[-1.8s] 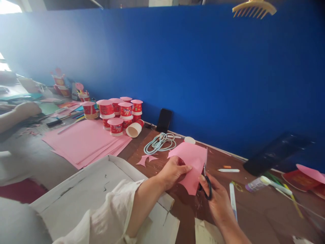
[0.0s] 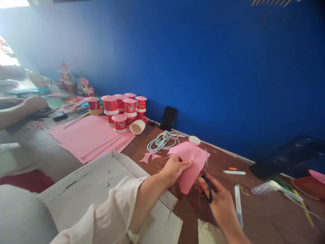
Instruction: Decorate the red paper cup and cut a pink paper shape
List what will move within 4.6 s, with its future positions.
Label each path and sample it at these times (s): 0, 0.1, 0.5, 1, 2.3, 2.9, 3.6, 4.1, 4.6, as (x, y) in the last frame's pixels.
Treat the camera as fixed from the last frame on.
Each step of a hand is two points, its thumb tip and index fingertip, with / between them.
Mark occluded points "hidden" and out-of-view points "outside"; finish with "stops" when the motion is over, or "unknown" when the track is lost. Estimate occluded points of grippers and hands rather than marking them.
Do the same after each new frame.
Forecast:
pink paper sheet: (192, 161) (192, 161) (191, 158) (192, 157) (185, 153) (184, 150) (191, 164) (201, 172) (212, 167)
black-handled scissors: (206, 178) (206, 178) (206, 178) (206, 178) (203, 180) (202, 179) (212, 179) (220, 181) (234, 184)
left hand: (195, 161)/(192, 161) (195, 160)/(192, 160) (195, 159)/(192, 158) (195, 158)/(189, 153) (185, 147)/(181, 148) (185, 147)/(180, 148) (190, 161)/(193, 152) (191, 158)/(191, 152) (226, 194)/(223, 183)
right hand: (199, 178)/(198, 171) (199, 178)/(198, 171) (199, 178)/(198, 172) (199, 178)/(199, 171) (195, 182)/(195, 173) (194, 182)/(194, 174) (204, 179)/(200, 172) (210, 177)/(210, 170) (222, 175)/(221, 166)

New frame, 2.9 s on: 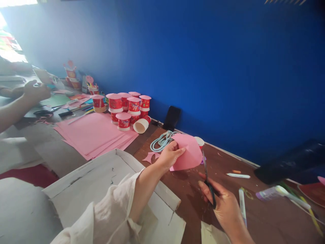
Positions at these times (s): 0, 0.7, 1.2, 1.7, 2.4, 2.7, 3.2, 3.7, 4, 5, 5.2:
pink paper sheet: (188, 151) (196, 165) (205, 174) (217, 170) (200, 154) (194, 148) (191, 152) stops
black-handled scissors: (207, 181) (217, 181) (225, 184) (240, 188) (204, 184) (203, 183) (203, 182) (205, 183) stops
left hand: (190, 148)/(184, 148) (196, 163)/(198, 153) (196, 159)/(196, 153) (233, 198)/(229, 187) unknown
right hand: (199, 184)/(198, 175) (209, 182)/(204, 174) (215, 179)/(215, 172) (228, 178)/(227, 169) (197, 182)/(194, 172) (196, 182)/(193, 173) (196, 185)/(194, 175) (196, 186)/(195, 175) (196, 187)/(197, 175) (197, 186)/(196, 173) (198, 185)/(195, 174)

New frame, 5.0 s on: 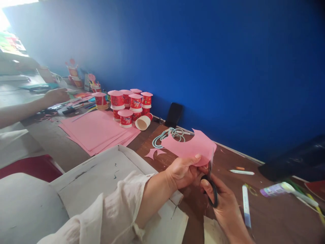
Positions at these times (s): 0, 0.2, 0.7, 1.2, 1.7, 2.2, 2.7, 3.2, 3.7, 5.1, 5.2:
pink paper sheet: (196, 148) (195, 148) (195, 147) (196, 147) (198, 149) (198, 148) (197, 149) (199, 150) (200, 150) (202, 155) (203, 155)
left hand: (200, 154)/(207, 164) (201, 154)/(206, 162) (200, 153)/(206, 160) (198, 151)/(207, 156) (200, 154)/(206, 161) (198, 154)/(204, 159) (197, 152)/(200, 152) (201, 152)/(200, 151) (202, 152)/(202, 152) stops
right hand: (200, 181)/(199, 169) (201, 180)/(198, 170) (201, 180)/(198, 170) (201, 179)/(198, 169) (203, 178)/(199, 169) (202, 180)/(200, 169) (202, 182)/(201, 170) (204, 180)/(202, 170) (206, 179)/(202, 171) stops

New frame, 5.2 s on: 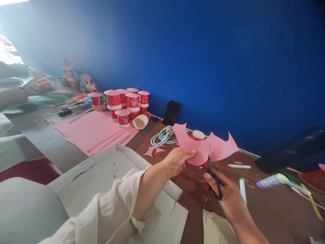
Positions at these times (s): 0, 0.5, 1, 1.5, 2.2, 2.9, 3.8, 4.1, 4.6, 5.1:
pink paper sheet: (200, 150) (198, 150) (198, 150) (198, 149) (198, 148) (200, 148) (197, 147) (195, 146) (195, 144) (194, 144)
left hand: (203, 149)/(200, 148) (203, 149)/(200, 149) (202, 148)/(200, 149) (201, 147)/(198, 147) (198, 145)/(196, 146) (202, 149)/(198, 152) (199, 151)/(196, 151) (198, 150)/(195, 151) (198, 154)/(193, 151) (196, 152)/(193, 151)

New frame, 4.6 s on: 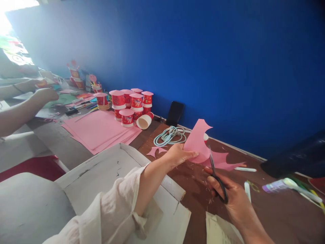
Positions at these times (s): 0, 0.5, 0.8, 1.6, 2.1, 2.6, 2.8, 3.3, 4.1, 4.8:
pink paper sheet: (199, 145) (197, 145) (197, 143) (195, 143) (195, 144) (196, 149) (196, 148) (196, 149) (196, 151) (197, 152)
left hand: (201, 155)/(196, 152) (199, 153)/(196, 152) (200, 153)/(195, 152) (200, 149)/(196, 147) (206, 153)/(202, 152) (206, 155)/(204, 153) stops

